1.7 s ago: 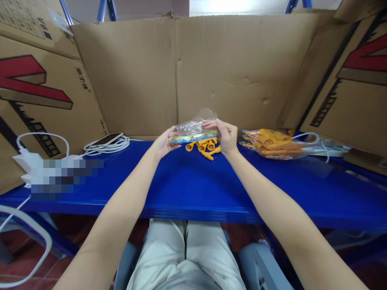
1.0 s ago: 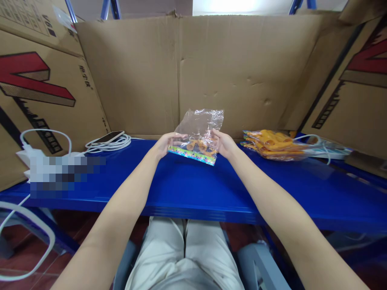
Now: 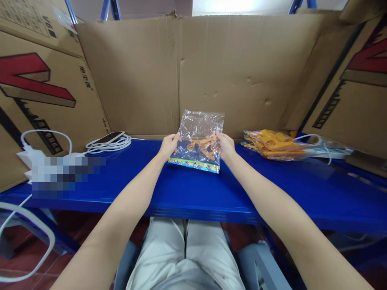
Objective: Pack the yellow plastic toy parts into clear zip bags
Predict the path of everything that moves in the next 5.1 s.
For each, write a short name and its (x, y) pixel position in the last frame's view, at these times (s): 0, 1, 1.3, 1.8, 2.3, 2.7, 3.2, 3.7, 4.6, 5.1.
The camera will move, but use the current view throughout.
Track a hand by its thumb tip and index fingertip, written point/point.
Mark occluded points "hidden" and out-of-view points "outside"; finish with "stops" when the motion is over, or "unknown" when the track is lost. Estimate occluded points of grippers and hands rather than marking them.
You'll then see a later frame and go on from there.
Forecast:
clear zip bag with colorful header: (198, 142) (194, 135) (194, 138) (190, 140) (192, 141) (208, 127) (205, 125) (194, 111) (138, 128) (113, 135)
left hand: (180, 132)/(180, 141) (176, 132)/(177, 135) (174, 131)/(174, 133) (168, 130)/(168, 131) (168, 128)/(168, 136) (197, 149)/(193, 131) (190, 148)/(205, 141) (180, 135)/(191, 129) unknown
right hand: (214, 128)/(218, 136) (209, 132)/(214, 138) (207, 133)/(209, 136) (206, 137)/(208, 140) (209, 134)/(210, 137) (225, 132)/(224, 132) (215, 135)/(217, 134) (211, 135)/(213, 131) (202, 156)/(194, 150) (211, 154)/(202, 152)

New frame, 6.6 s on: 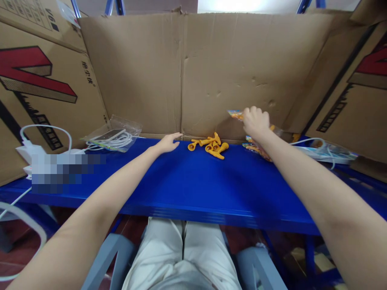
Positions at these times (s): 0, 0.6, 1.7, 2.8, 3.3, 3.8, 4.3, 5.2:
clear zip bag with colorful header: (255, 123) (203, 133) (202, 129) (205, 92) (196, 130) (199, 134) (198, 139) (195, 142)
left hand: (179, 142)/(184, 134) (195, 134)/(191, 124) (187, 118)/(186, 117) (166, 81)/(170, 89) (182, 126)/(181, 131) (183, 124)/(185, 134) (181, 130)/(182, 138) (178, 127)/(180, 125)
right hand: (244, 118)/(245, 114) (209, 134)/(208, 124) (207, 121)/(208, 122) (233, 86)/(214, 87) (215, 119)/(208, 131) (214, 126)/(214, 127) (219, 125)/(219, 128) (210, 129)/(213, 132)

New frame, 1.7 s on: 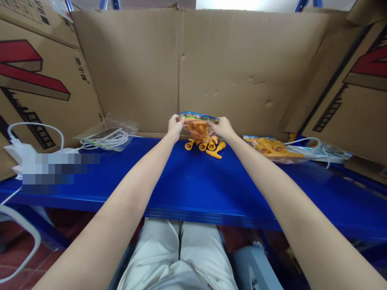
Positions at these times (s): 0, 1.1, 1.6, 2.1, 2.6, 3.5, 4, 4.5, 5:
clear zip bag with colorful header: (198, 128) (200, 89) (191, 128) (196, 133) (195, 138) (191, 141) (207, 119) (201, 115) (208, 123)
left hand: (184, 117)/(183, 116) (162, 79)/(166, 87) (179, 125)/(177, 130) (179, 123)/(181, 133) (177, 129)/(178, 137) (175, 126)/(176, 124) (177, 121)/(187, 133) (187, 135)/(186, 142) (183, 143)/(182, 126)
right hand: (204, 120)/(205, 121) (229, 84)/(211, 85) (211, 118)/(204, 130) (211, 125)/(211, 126) (216, 124)/(216, 128) (207, 128)/(209, 131) (223, 127)/(225, 129) (216, 127)/(220, 131) (221, 124)/(225, 129)

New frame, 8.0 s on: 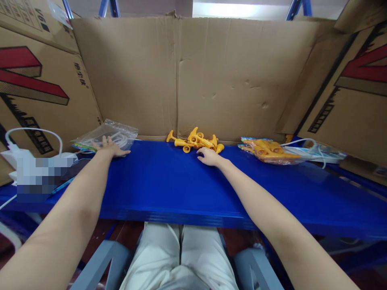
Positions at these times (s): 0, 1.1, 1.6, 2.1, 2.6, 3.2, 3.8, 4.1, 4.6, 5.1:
clear zip bag with colorful header: (272, 149) hidden (264, 134) (200, 120) (202, 133) (200, 128) (193, 112) (192, 102) (199, 65) (197, 104)
left hand: (130, 149)/(120, 143) (125, 151)/(128, 150) (136, 144)/(139, 144) (194, 134)/(191, 122) (198, 131)/(194, 123) (187, 120)/(188, 122) (182, 102)/(179, 102) (172, 80)/(175, 90) (173, 82)/(176, 89) (176, 94)/(175, 104)

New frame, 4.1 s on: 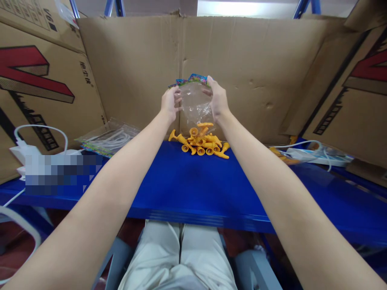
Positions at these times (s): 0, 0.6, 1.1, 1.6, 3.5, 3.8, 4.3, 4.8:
clear zip bag with colorful header: (195, 101) (203, 65) (200, 103) (200, 133) (204, 126) (209, 109) (148, 127) (113, 136)
left hand: (175, 79)/(178, 89) (176, 81)/(179, 89) (179, 93)/(178, 103) (183, 126)/(179, 133) (203, 158)/(207, 135) (193, 139)/(207, 129) unknown
right hand: (207, 73)/(197, 81) (227, 64)/(208, 88) (226, 99)/(216, 104) (218, 128)/(218, 130) (219, 132)/(219, 134) (221, 124)/(221, 129) (192, 155)/(192, 144) (190, 157)/(190, 152)

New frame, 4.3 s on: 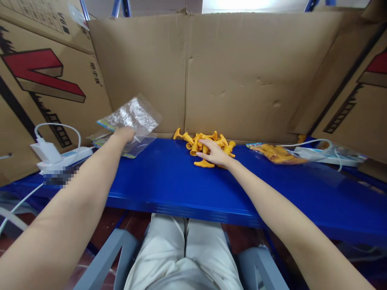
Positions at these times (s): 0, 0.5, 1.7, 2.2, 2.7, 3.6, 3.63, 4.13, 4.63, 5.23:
clear zip bag with colorful header: (156, 125) (122, 135) hidden (120, 135) (120, 136) (124, 139) stops
clear zip bag with colorful header: (276, 153) (276, 153) (276, 153) (275, 153) (274, 153) (205, 128) (205, 127) (215, 120) (214, 103) (213, 111)
right hand: (197, 153)/(197, 142) (196, 156)/(195, 150) (238, 137)/(242, 131) unknown

